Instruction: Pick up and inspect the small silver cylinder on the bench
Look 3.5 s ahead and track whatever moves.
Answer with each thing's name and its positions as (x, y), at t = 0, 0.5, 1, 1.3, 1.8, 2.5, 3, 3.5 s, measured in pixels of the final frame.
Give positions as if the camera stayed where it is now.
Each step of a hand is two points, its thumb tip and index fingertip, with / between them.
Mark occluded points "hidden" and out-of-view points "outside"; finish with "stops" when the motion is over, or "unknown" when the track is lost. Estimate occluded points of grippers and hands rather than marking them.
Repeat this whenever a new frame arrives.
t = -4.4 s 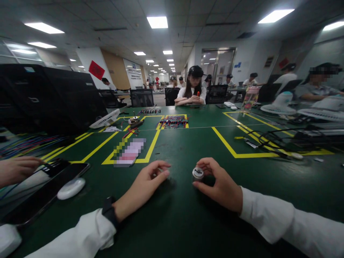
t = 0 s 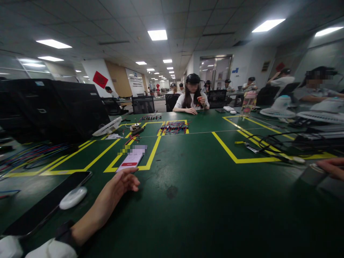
small silver cylinder: (313, 175) (313, 175) (242, 178) (209, 179) (200, 181) (202, 180) (249, 166) hidden
left hand: (123, 172)/(138, 170) (123, 171)/(138, 171) (124, 170)/(139, 170) (124, 170)/(139, 171) (182, 183)/(184, 174) (192, 188)/(193, 187) (168, 176)/(172, 164) (135, 172)/(142, 172)

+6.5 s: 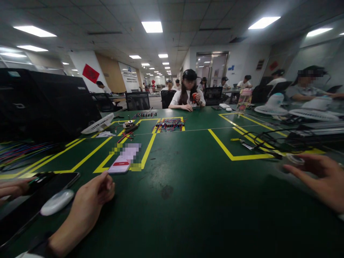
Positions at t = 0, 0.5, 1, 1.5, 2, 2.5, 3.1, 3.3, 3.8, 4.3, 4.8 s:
small silver cylinder: (290, 163) (196, 178) (193, 181) (195, 178) (195, 179) (195, 180) (270, 168) (301, 169) stops
left hand: (113, 173)/(109, 189) (113, 172)/(111, 188) (155, 180)/(155, 187) (195, 174)/(196, 171) (193, 167)/(194, 169) (185, 186)/(186, 185) (172, 180)/(175, 166) (145, 179)/(148, 174) (131, 174)/(134, 173) (127, 176)/(131, 173) (131, 175)/(134, 173)
right hand: (280, 167)/(287, 157) (197, 186)/(196, 172) (194, 195)/(194, 163) (195, 189)/(192, 174) (194, 189)/(191, 172) (196, 190)/(191, 172) (269, 170)/(275, 160) (296, 170)/(306, 164) (205, 194)/(197, 177) (219, 169)/(217, 166) (305, 161)/(305, 160)

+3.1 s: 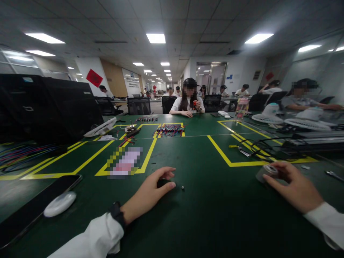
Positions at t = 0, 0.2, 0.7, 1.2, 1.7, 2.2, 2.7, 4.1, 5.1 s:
small silver cylinder: (266, 174) (295, 176) (296, 178) (296, 178) (296, 178) (296, 178) (296, 178) (193, 185) (193, 185)
left hand: (173, 184)/(175, 170) (147, 183)/(150, 178) (134, 178)/(136, 176) (130, 179)/(134, 176) (133, 178)/(136, 177) (132, 179)/(135, 177) (134, 178)/(135, 176) (111, 174)/(119, 177) (187, 172)/(189, 171)
right hand: (265, 177)/(271, 167) (290, 177)/(300, 171) (204, 199)/(196, 181) (218, 174)/(215, 172) (299, 168)/(299, 168) (302, 169)/(304, 169) (304, 170)/(304, 169) (193, 193)/(190, 177) (194, 195)/(193, 179)

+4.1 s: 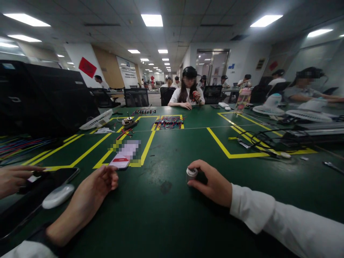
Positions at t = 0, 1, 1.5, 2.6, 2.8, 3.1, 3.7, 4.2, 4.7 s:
small silver cylinder: (191, 176) (192, 176) (218, 163) (289, 166) stops
left hand: (107, 167)/(115, 170) (185, 164)/(187, 163) (161, 165)/(165, 151) (110, 173)/(123, 168) (110, 174)/(123, 168) (111, 172)/(124, 168) stops
right hand: (191, 184)/(189, 168) (192, 186)/(191, 171) (216, 168)/(218, 157) (200, 169)/(198, 169) (251, 157)/(252, 154) (293, 159)/(294, 158) (297, 157)/(299, 157) (294, 158)/(298, 157) (293, 158)/(292, 155)

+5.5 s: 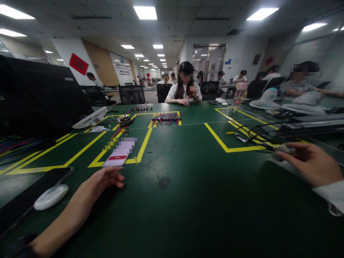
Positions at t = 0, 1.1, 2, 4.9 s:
small silver cylinder: (282, 153) (195, 168) (198, 169) (290, 160)
left hand: (106, 170)/(121, 169) (195, 166)/(195, 163) (188, 175)/(190, 171) (122, 174)/(131, 181)
right hand: (275, 155)/(284, 147) (194, 178)/(194, 164) (197, 176)/(197, 164) unknown

